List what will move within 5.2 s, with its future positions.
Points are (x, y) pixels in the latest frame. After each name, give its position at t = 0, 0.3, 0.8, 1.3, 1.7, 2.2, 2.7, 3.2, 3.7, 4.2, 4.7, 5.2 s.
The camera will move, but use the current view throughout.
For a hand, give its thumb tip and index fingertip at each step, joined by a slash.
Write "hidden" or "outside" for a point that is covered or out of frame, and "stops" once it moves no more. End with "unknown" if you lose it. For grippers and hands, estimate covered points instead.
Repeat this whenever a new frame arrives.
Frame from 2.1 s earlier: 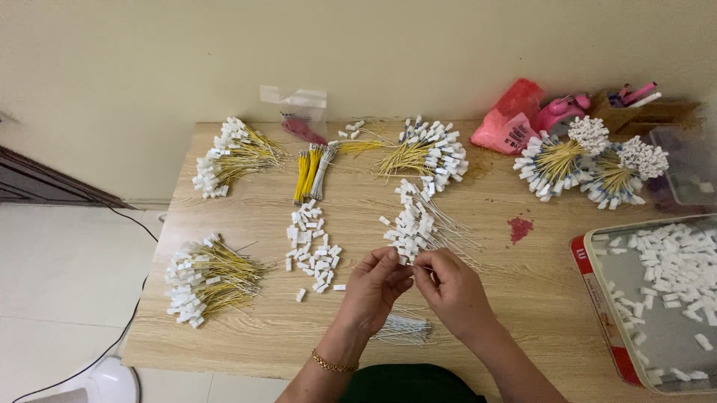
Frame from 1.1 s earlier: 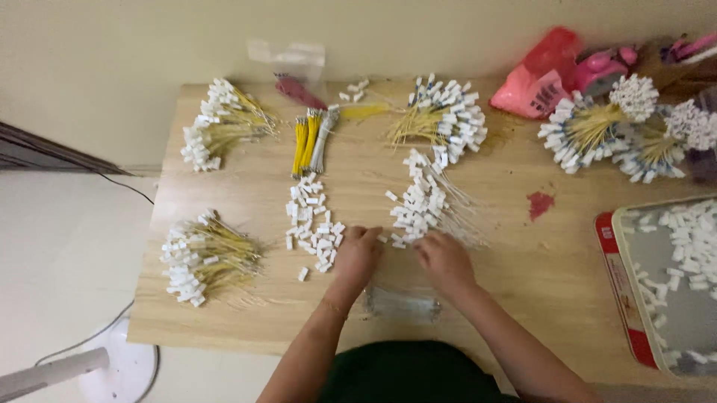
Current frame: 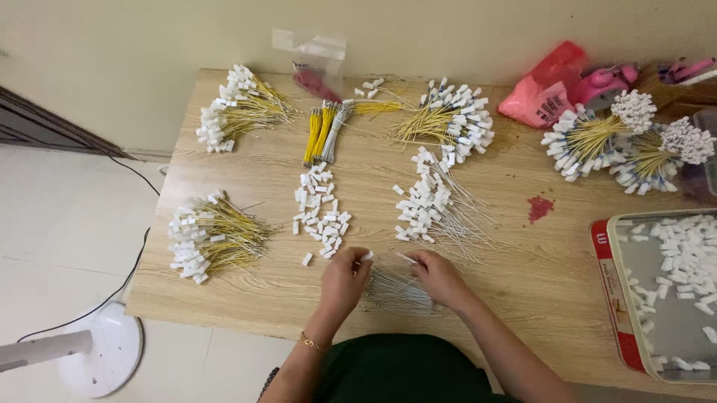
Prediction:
small bunch of white wires: (410, 260) (423, 261) (449, 250) (464, 234) (466, 239) (462, 241) (464, 242) (463, 244) (457, 245) (446, 245) (429, 253) (431, 254)
small white plastic connector: (367, 256) (383, 261) (410, 268) (422, 226) (421, 234) (429, 240) (423, 237) (422, 237) (426, 242) (425, 243) (413, 250) (415, 253)
left hand: (369, 260)/(363, 254) (396, 286)/(400, 279) (415, 279)/(415, 271) (409, 228)/(423, 221) (421, 242)/(427, 223) (421, 239)/(429, 236) (415, 237)/(419, 227) (409, 232)/(415, 226) (412, 236)/(419, 234) (415, 238)/(420, 238) (408, 245)/(410, 247) (408, 250)/(411, 249)
right hand: (412, 268)/(407, 259) (417, 264)/(414, 261) (443, 243)/(440, 242) (447, 238)/(440, 239) (446, 243)/(441, 237) (442, 247)/(442, 244) (445, 246)/(441, 240) (446, 251)/(445, 244) (447, 253)/(446, 245) (438, 254)/(440, 245) (423, 258)/(424, 255) (424, 262)/(424, 255)

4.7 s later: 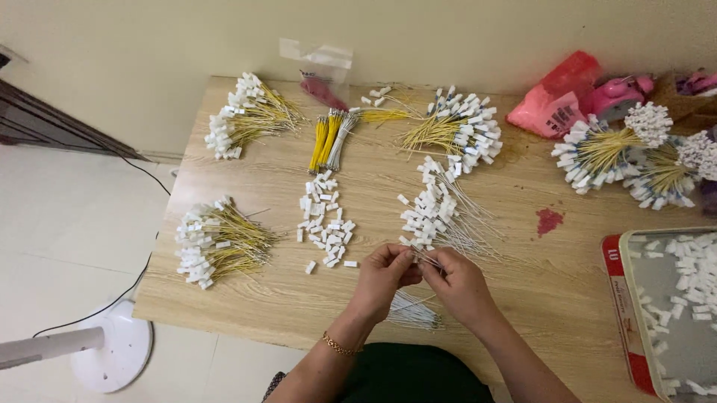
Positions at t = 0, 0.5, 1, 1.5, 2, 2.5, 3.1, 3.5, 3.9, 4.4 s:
small bunch of white wires: (429, 260) (431, 261) (431, 257) (439, 241) (456, 224) (471, 228) (443, 252) (446, 260) (444, 262) (441, 257)
small white plastic connector: (351, 264) (351, 264) (351, 264) (362, 262) (374, 260) (386, 258) (411, 247) (410, 248) (413, 250) (421, 252)
left hand: (408, 252)/(411, 253) (409, 256)/(411, 256) (409, 254)/(413, 255) (351, 260)/(352, 251) (362, 266)/(357, 262) (385, 258)/(389, 253) (409, 246)/(412, 236) (404, 244)/(407, 236) (407, 247)/(409, 240) (412, 251)/(411, 244)
right hand: (422, 265)/(424, 261) (424, 268)/(424, 261) (421, 263)/(426, 255) (434, 246)/(434, 243) (452, 233)/(451, 224) (468, 232)/(468, 226) (433, 256)/(429, 257) (435, 264)/(435, 257) stops

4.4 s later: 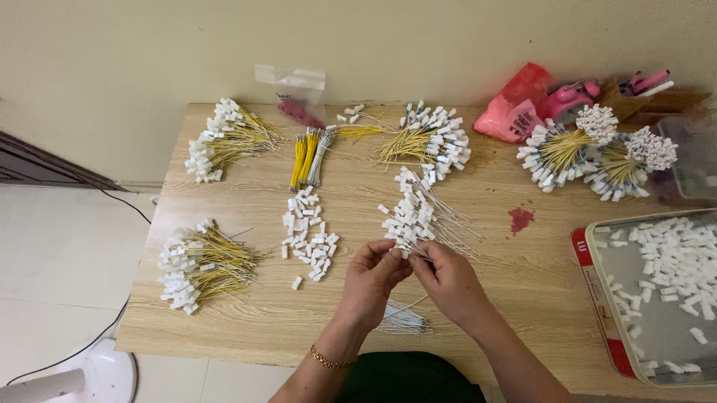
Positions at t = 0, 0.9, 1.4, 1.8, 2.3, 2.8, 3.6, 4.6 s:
small bunch of white wires: (421, 255) (416, 256) (413, 258) (420, 239) (430, 239) (436, 236) (430, 255) (416, 259)
small white plastic connector: (297, 282) (297, 282) (297, 282) hidden hidden hidden (392, 255) (396, 260)
left hand: (394, 252)/(393, 246) (388, 255)/(387, 251) (384, 259)/(382, 252) (298, 283)/(294, 279) (295, 294)/(290, 291) (336, 262)/(338, 252) (390, 261)/(393, 248) (392, 264)/(399, 256)
right hand: (412, 262)/(415, 257) (406, 259)/(408, 257) (404, 258)/(406, 263) (418, 243)/(417, 238) (422, 245)/(420, 245) (425, 243)/(420, 244) (419, 259)/(419, 251) (408, 264)/(411, 258)

